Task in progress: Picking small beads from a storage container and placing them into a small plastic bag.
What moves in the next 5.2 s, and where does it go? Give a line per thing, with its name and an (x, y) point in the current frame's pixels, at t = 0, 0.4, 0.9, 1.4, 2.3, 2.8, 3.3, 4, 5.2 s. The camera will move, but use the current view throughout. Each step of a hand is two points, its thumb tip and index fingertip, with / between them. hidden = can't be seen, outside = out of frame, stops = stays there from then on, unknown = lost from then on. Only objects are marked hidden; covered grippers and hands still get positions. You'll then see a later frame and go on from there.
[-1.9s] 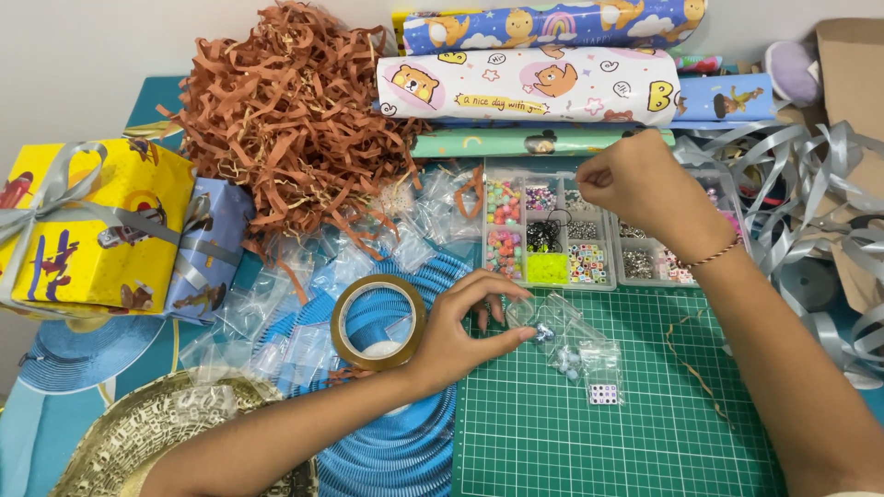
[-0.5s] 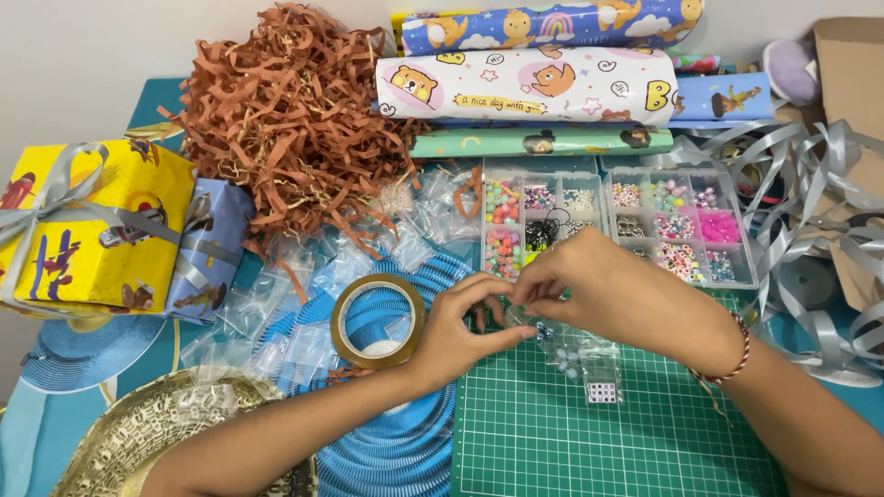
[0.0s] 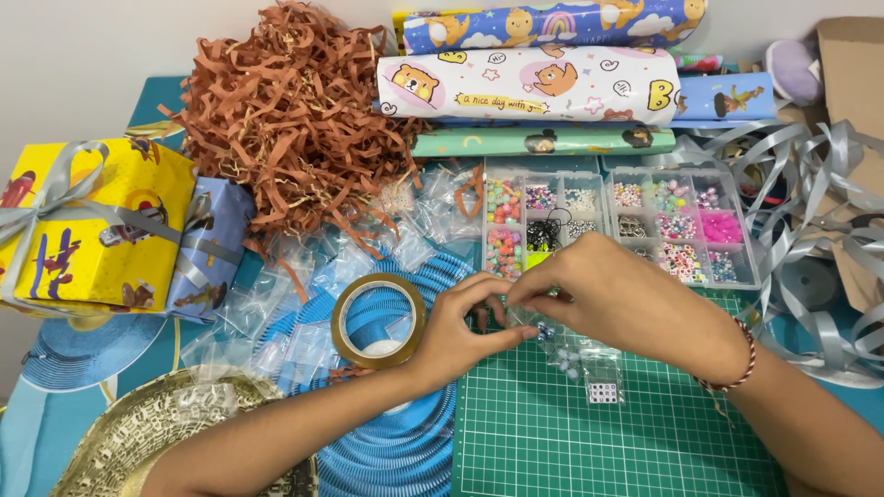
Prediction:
right hand: (535, 309)/(517, 315) (526, 266)/(519, 255) (578, 208)/(570, 199) (569, 204)/(562, 200) (585, 193)/(583, 187) (526, 292)/(510, 287) (519, 311)/(505, 309) (534, 312)/(515, 313) (587, 197)/(587, 200)

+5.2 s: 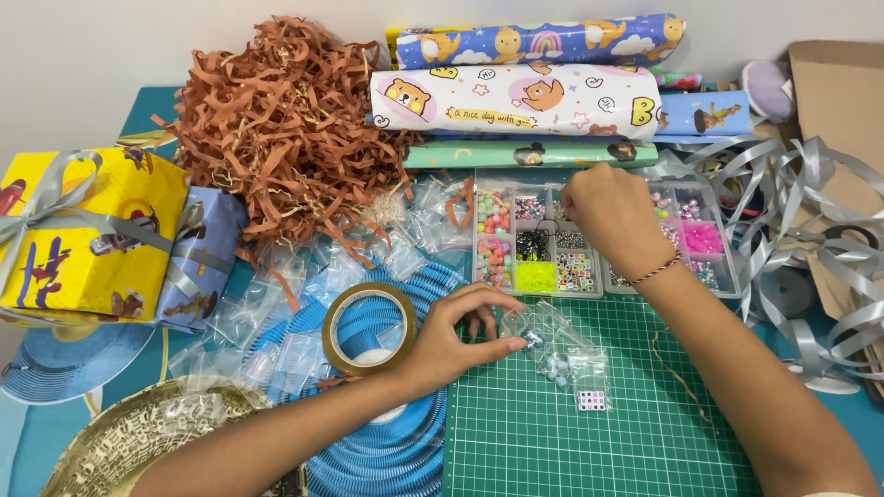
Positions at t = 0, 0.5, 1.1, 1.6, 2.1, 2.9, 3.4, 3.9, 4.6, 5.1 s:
right hand: (577, 209)/(577, 212) (574, 208)/(579, 219) (567, 213)/(572, 211) (534, 285)/(520, 281) (520, 312)/(502, 319) (565, 215)/(560, 208) (557, 216)/(559, 213) (566, 208)/(577, 214) (521, 317)/(508, 320) (590, 192)/(582, 191)

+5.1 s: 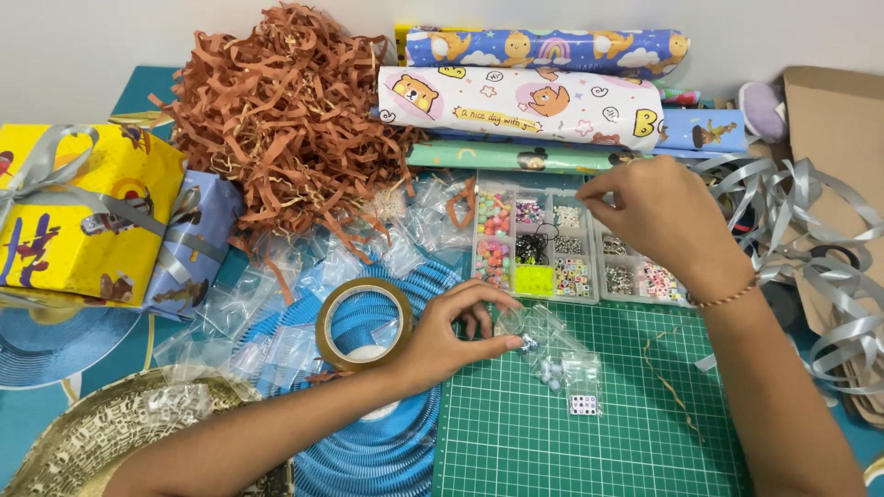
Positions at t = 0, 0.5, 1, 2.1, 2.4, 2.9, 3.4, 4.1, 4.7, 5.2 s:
small clear plastic bag of white beads: (508, 324) (504, 314) (500, 315) (506, 324) (505, 317) (479, 306) (480, 308) (501, 320) (538, 358) (547, 372)
left hand: (516, 341)/(516, 311) (514, 333)/(513, 299) (512, 333)/(510, 296) (517, 342)/(512, 303) (514, 335)/(509, 296) (473, 286)/(489, 274) (480, 291)/(490, 274) (513, 333)/(511, 296) (541, 391)/(549, 351) (558, 410)/(560, 372)
right hand: (593, 199)/(584, 198) (571, 221)/(571, 222) (573, 217)/(581, 222) (520, 323)/(503, 325) (513, 303)/(492, 302) (500, 318)/(502, 323) (511, 318)/(518, 318) (520, 327)/(505, 326) (562, 344)/(552, 338) (570, 362)/(563, 324)

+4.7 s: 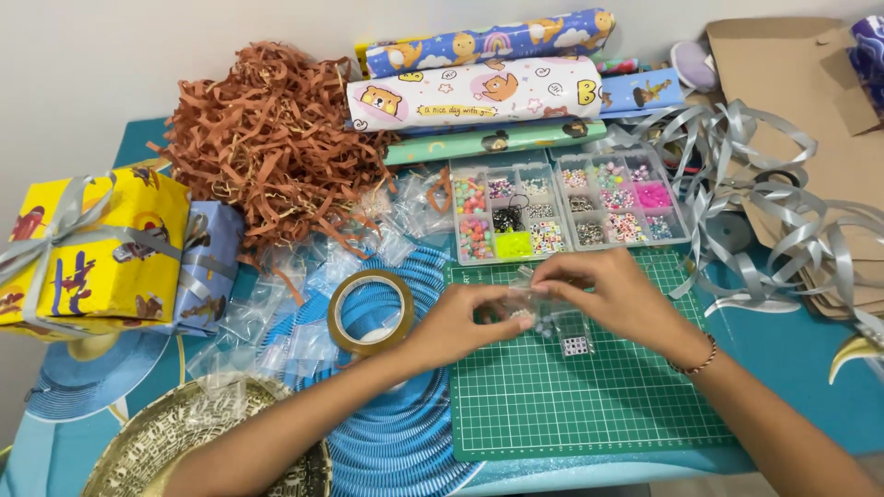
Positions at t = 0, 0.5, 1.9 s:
left hand: (527, 328)/(531, 295) (544, 342)/(543, 313) (523, 309)/(538, 309)
right hand: (540, 286)/(530, 283) (548, 299)/(537, 269) (540, 305)/(529, 315)

